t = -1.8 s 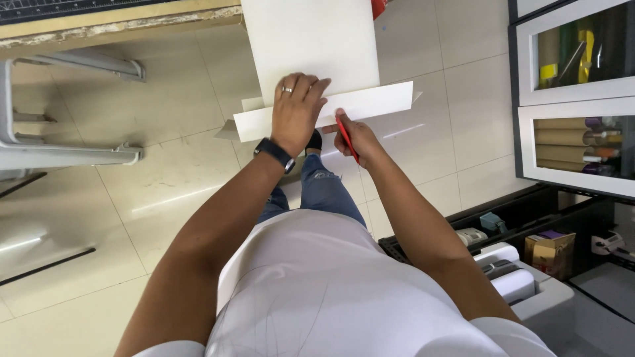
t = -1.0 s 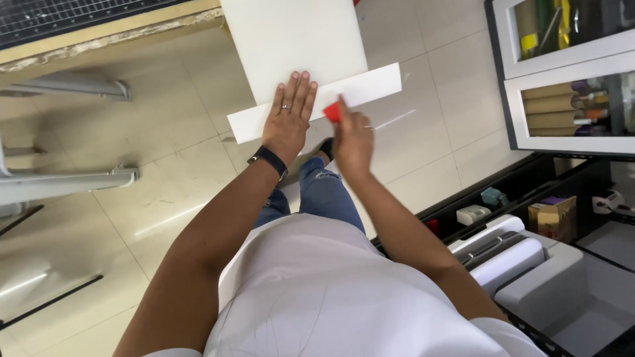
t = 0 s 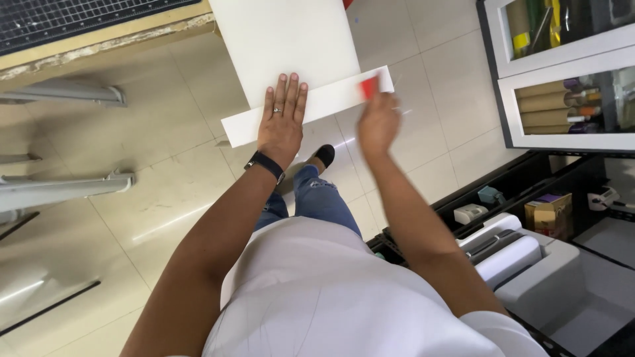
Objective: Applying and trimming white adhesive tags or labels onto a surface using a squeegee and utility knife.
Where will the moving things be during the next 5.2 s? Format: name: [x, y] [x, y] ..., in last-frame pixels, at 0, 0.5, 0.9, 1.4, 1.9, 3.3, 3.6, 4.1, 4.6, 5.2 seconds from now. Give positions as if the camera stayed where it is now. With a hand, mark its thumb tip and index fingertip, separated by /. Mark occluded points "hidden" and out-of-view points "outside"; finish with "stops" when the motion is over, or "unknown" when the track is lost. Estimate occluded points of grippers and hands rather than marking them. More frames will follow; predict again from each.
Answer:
red squeegee: [369, 88] [368, 81] [408, 73] [393, 76] [371, 90] [362, 87] [336, 95] [374, 82] [304, 112] [390, 88]
long narrow white box: [309, 105] [307, 103] [306, 104] [295, 110] [291, 113] [291, 112] [293, 110] [290, 107] [295, 112] [329, 99]
left hand: [301, 125]/[305, 85] [309, 125]/[307, 83] [306, 126]/[308, 86] [318, 137]/[324, 103] [307, 128]/[327, 94] [308, 122]/[307, 88] [303, 125]/[296, 89] [299, 126]/[290, 90] [301, 125]/[291, 89] [335, 114]/[326, 77]
right hand: [364, 103]/[371, 82] [370, 104]/[375, 72] [405, 88]/[420, 60] [382, 84]/[395, 54] [379, 91]/[369, 76] [357, 103]/[366, 78] [339, 111]/[346, 85] [365, 102]/[378, 80] [321, 119]/[323, 94] [378, 103]/[394, 81]

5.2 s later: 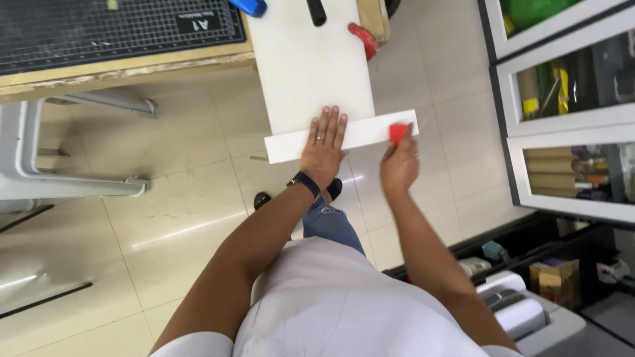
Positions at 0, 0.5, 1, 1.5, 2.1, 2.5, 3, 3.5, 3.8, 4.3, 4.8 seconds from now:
red squeegee: [399, 133] [322, 144] [329, 138] [334, 138] [277, 147] [276, 150] [277, 147] [278, 160] [281, 163] [265, 146] [345, 132]
left hand: [347, 150]/[343, 117] [314, 145]/[305, 113] [282, 167]/[248, 122] [287, 164]/[249, 122] [284, 164]/[251, 125] [283, 165]/[249, 127] [286, 165]/[248, 128] [285, 163]/[248, 129] [285, 164]/[247, 129] [286, 166]/[247, 130] [291, 165]/[249, 127]
right hand: [387, 145]/[404, 127] [333, 154]/[340, 134] [332, 153]/[339, 131] [329, 151]/[337, 127] [289, 160]/[289, 133] [287, 159]/[280, 134] [288, 145]/[274, 143] [289, 154]/[278, 155] [288, 157]/[278, 158] [282, 143]/[266, 140] [352, 136]/[345, 125]

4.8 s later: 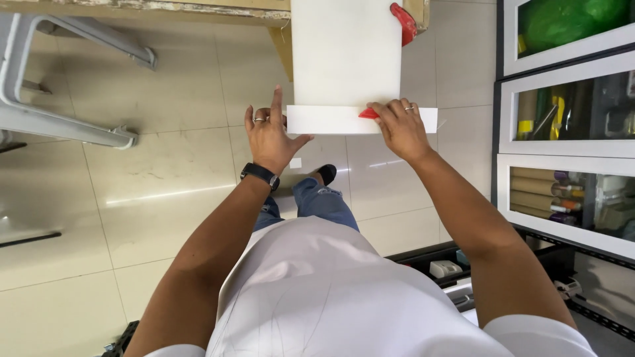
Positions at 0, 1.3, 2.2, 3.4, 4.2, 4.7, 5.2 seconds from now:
red squeegee: [370, 114] [361, 108] [362, 108] [322, 110] [289, 115] [291, 112] [312, 110]
left hand: [309, 138]/[275, 90] [320, 133]/[318, 119] [321, 131]/[320, 119] [314, 136]/[292, 98] [303, 138]/[270, 89] [301, 142]/[273, 93] [291, 127]/[283, 100]
right hand: [376, 119]/[371, 106] [366, 116]/[359, 102] [373, 111]/[363, 98] [332, 117]/[322, 106] [301, 119]/[289, 107] [308, 121]/[294, 111] [326, 120]/[320, 100]

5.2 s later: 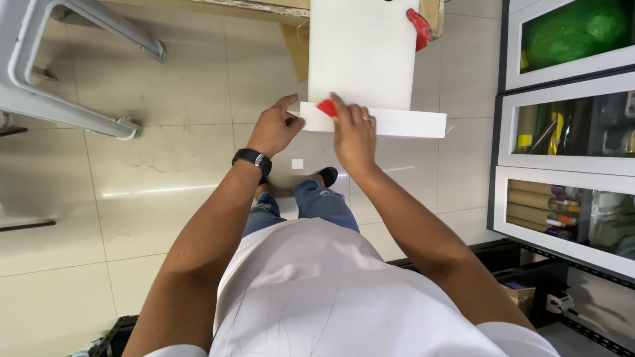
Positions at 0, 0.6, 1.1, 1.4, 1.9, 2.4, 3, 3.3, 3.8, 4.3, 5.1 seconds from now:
red squeegee: [327, 108] [342, 115] [313, 117] [319, 104] [315, 122] [330, 120] [415, 119] [358, 117] [409, 123] [373, 119] [375, 117]
long narrow white box: [372, 121] [374, 121] [376, 122] [376, 122] [375, 122] [368, 120] [346, 117] [346, 117] [341, 119] stops
left hand: [304, 123]/[298, 97] [302, 124]/[294, 103] [305, 123]/[296, 108] [305, 124]/[299, 107] [310, 137]/[296, 85] [305, 137]/[289, 86] [283, 135]/[265, 81] [281, 134]/[261, 81] [278, 134]/[258, 82] stops
right hand: [340, 119]/[336, 98] [343, 132]/[345, 106] [327, 123]/[312, 109] [333, 118]/[325, 97] [333, 139]/[339, 117] [342, 140]/[347, 116] [406, 136]/[417, 116] [364, 141]/[367, 121] [403, 138]/[412, 116] [377, 137]/[386, 116] [376, 136]/[382, 114]

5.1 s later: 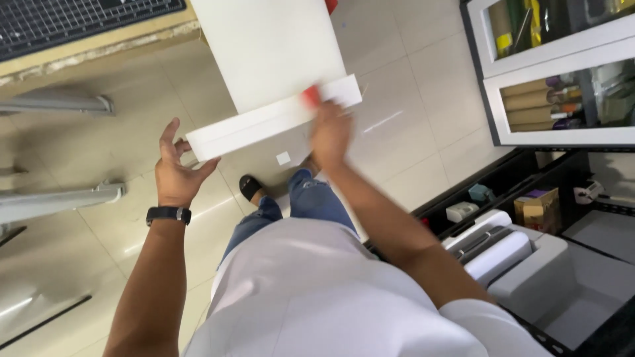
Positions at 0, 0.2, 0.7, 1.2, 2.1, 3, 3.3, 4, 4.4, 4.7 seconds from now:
red squeegee: [312, 96] [303, 99] [324, 98] [349, 83] [348, 95] [356, 101] [358, 100] [346, 84] [321, 92] [289, 102]
left hand: [217, 158]/[173, 119] [216, 159]/[173, 118] [216, 160]/[172, 120] [216, 159]/[172, 119] [317, 124]/[318, 107] [324, 113]/[323, 105] [325, 112]/[324, 105] [317, 115]/[309, 105] [316, 113]/[299, 101] [313, 114]/[274, 94]
right hand: [322, 114]/[317, 91] [317, 121]/[314, 101] [327, 117]/[328, 98] [348, 104]/[353, 85] [361, 98]/[348, 83] [366, 95]/[352, 94] [368, 94]/[354, 93] [356, 82]/[342, 76] [333, 92]/[317, 83] [307, 106]/[287, 95]

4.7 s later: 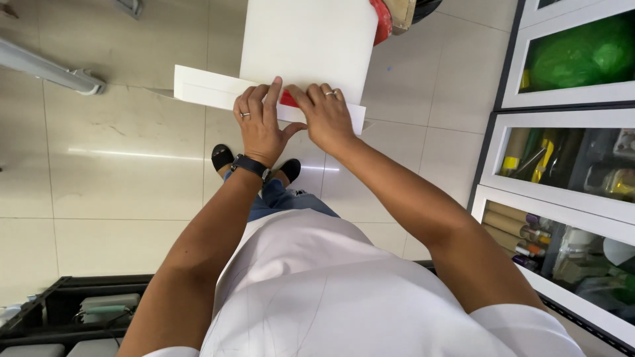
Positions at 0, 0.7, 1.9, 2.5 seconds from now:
red squeegee: [290, 98] [345, 120] [328, 109] [290, 93]
left hand: [306, 123]/[278, 81] [309, 124]/[310, 111] [300, 121]/[292, 103] [296, 122]/[269, 95]
right hand: [305, 112]/[291, 91] [356, 131]/[346, 116] [340, 114]/[329, 98] [301, 104]/[287, 80]

